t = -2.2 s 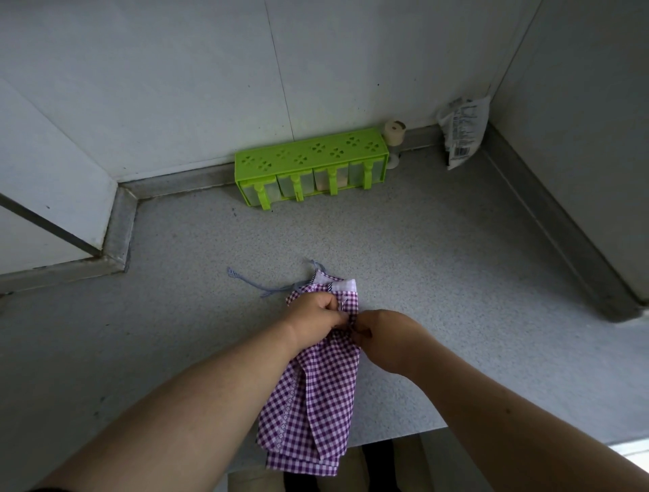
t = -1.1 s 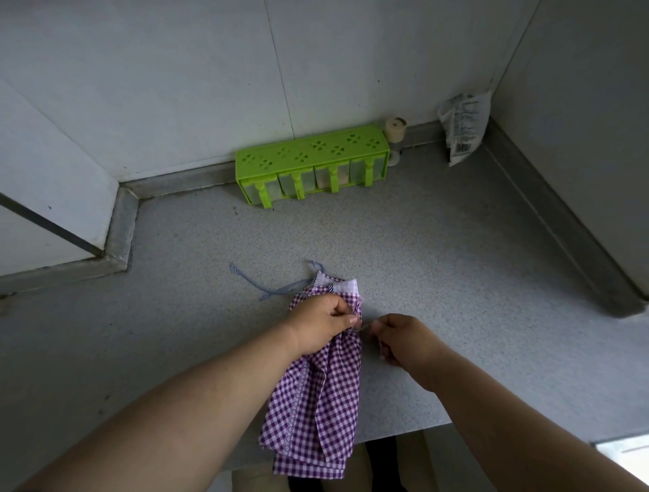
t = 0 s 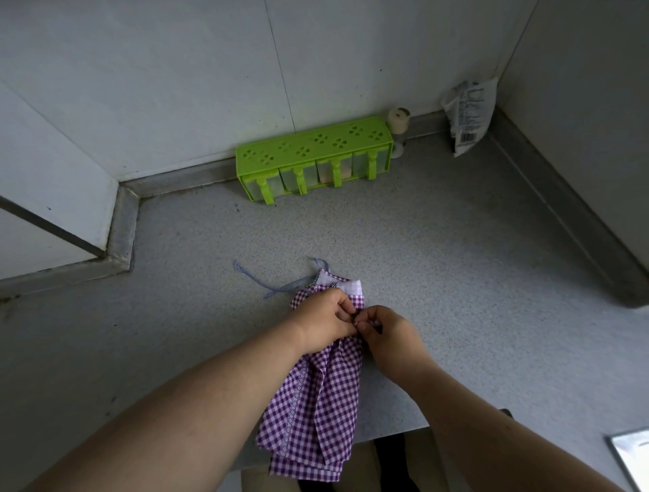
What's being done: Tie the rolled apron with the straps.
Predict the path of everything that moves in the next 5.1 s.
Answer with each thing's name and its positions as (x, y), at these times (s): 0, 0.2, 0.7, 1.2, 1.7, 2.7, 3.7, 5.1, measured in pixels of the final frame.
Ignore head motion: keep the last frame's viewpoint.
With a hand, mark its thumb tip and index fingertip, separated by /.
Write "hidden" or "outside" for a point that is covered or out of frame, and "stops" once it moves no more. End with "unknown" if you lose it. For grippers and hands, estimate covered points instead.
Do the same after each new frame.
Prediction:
left hand: (354, 330)/(353, 314) (355, 325)/(358, 314) (351, 325)/(361, 320) (353, 329)/(359, 325) (352, 325)/(358, 326) (354, 323)/(358, 328) (353, 313)/(348, 322) (343, 303)/(335, 317)
right hand: (362, 320)/(356, 322) (363, 327)/(357, 328) (363, 325)/(364, 322) (365, 324)/(368, 324) (360, 328)/(378, 339) (353, 335)/(361, 330) (360, 341)/(354, 338) (360, 346)/(353, 350)

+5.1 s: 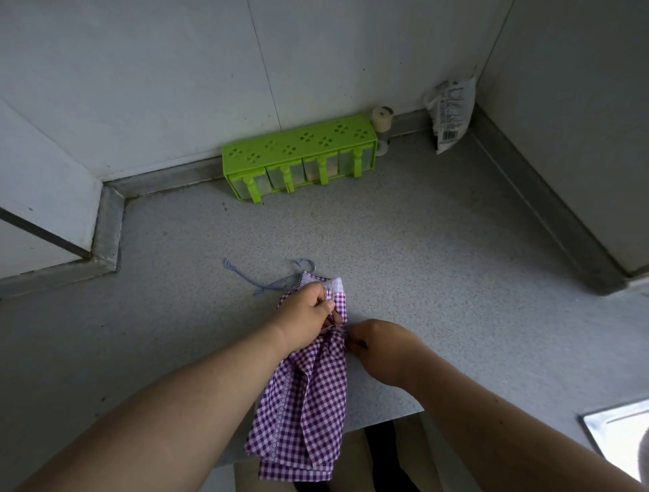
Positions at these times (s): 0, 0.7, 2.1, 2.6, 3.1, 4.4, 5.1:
purple checkered apron: (306, 381) (318, 386) (313, 389) (313, 390) (312, 392) (305, 393) (252, 377)
left hand: (331, 298)/(323, 311) (339, 322)/(343, 320) (334, 326)/(342, 321) (337, 330)/(341, 328) (335, 327)/(336, 336) (298, 281)/(307, 304) (261, 241)/(281, 242)
right hand: (348, 338)/(341, 342) (350, 320)/(344, 326) (344, 324)/(345, 321) (346, 327)/(347, 319) (345, 336)/(345, 325) (310, 308)/(312, 305) (248, 270)/(240, 270)

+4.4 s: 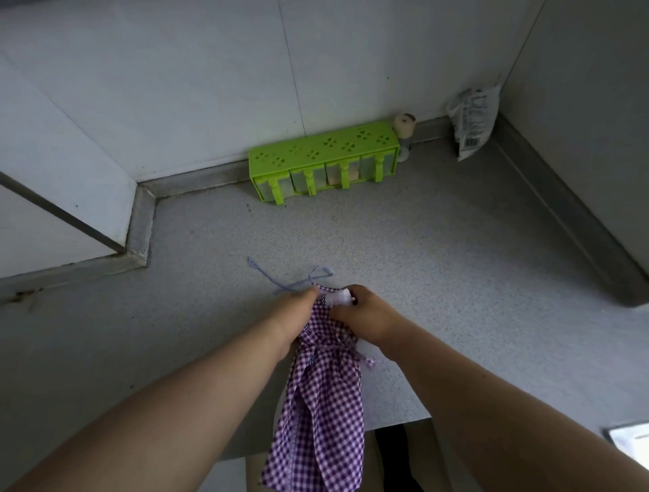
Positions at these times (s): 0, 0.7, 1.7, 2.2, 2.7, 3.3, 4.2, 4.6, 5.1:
purple checkered apron: (322, 391) (276, 369) (192, 447) (179, 454) (159, 489) (171, 466) (186, 455) (188, 448) (198, 441)
left hand: (318, 281)/(326, 304) (288, 239)/(306, 241) (135, 238)/(105, 278) (102, 254)/(161, 253) (102, 269)/(169, 252) (136, 316)/(139, 327) (131, 322)/(134, 336) (116, 297)/(150, 296) (137, 292)/(156, 285)
right hand: (330, 307)/(332, 304) (276, 266)/(268, 266) (195, 257)/(169, 264) (191, 275)/(192, 269) (106, 331)/(97, 353) (120, 290)/(127, 295) (147, 297)/(136, 309) (160, 256)/(151, 318) (196, 277)/(165, 297)

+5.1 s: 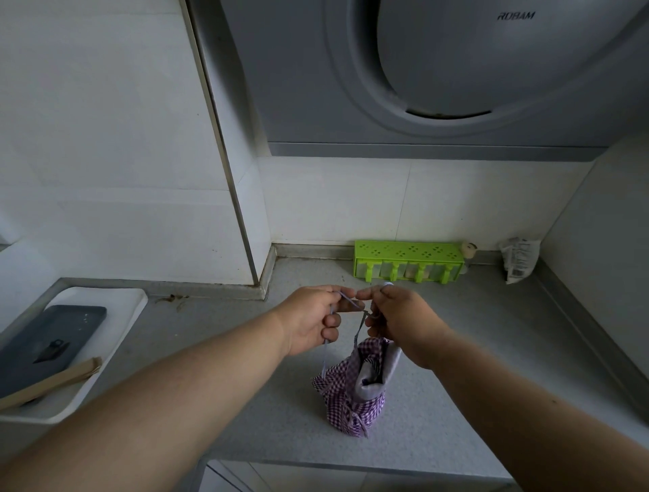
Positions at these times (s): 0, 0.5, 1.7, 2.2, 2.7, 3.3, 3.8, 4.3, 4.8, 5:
purple checkered apron: (355, 392) (356, 389) (356, 394) (356, 392) (355, 391) (353, 393) (354, 396) (353, 393) (360, 370) (364, 347)
left hand: (337, 298)/(353, 296) (350, 313)/(361, 307) (354, 309)/(353, 310) (349, 308)/(344, 314) (350, 309)/(353, 316) (342, 301)/(338, 317) (296, 275)/(298, 291) (324, 294)/(332, 301) (358, 327)/(344, 332) (347, 305)/(350, 302)
right hand: (379, 296)/(360, 302) (372, 295)/(359, 293) (359, 293)/(359, 304) (357, 305)/(346, 300) (360, 302)/(359, 302) (353, 301)/(359, 308) (355, 321)/(356, 330) (349, 314)/(346, 315) (344, 310)/(338, 302) (353, 281)/(346, 277)

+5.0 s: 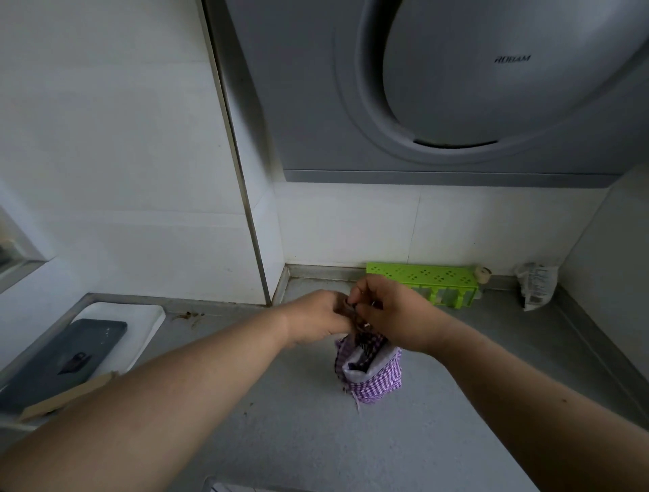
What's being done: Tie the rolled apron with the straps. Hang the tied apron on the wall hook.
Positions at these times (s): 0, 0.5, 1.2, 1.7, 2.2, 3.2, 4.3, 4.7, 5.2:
purple checkered apron: (369, 371) (374, 332) (383, 266) (232, 154) (61, 61) outside outside outside outside
left hand: (354, 328)/(357, 324) (372, 240)/(373, 247) (360, 106)/(361, 123) outside outside outside outside outside outside
right hand: (359, 304)/(352, 301) (383, 228)/(383, 231) (362, 122)/(369, 135) outside/(196, 0) outside outside outside outside outside

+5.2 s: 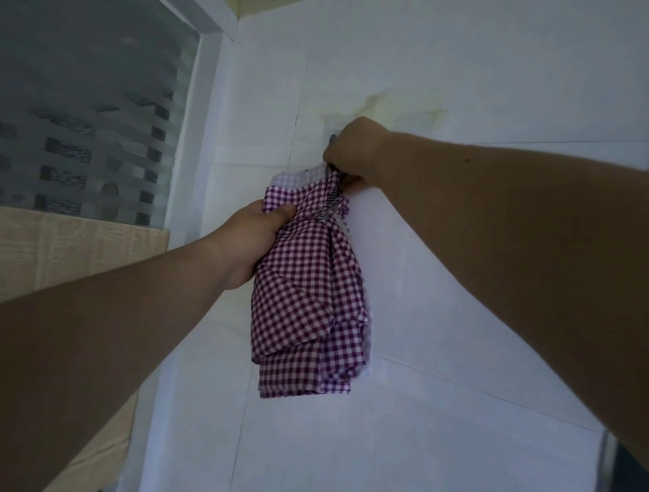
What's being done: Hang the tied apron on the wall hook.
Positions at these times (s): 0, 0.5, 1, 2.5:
purple checkered apron: (308, 284) (309, 275) (305, 270) (299, 281)
left hand: (295, 201)/(299, 204) (289, 208)/(297, 222) (291, 218)/(298, 218) (289, 333)/(289, 349)
right hand: (326, 164)/(336, 164) (320, 160)/(314, 197) (310, 200)/(309, 217) (288, 343)/(305, 337)

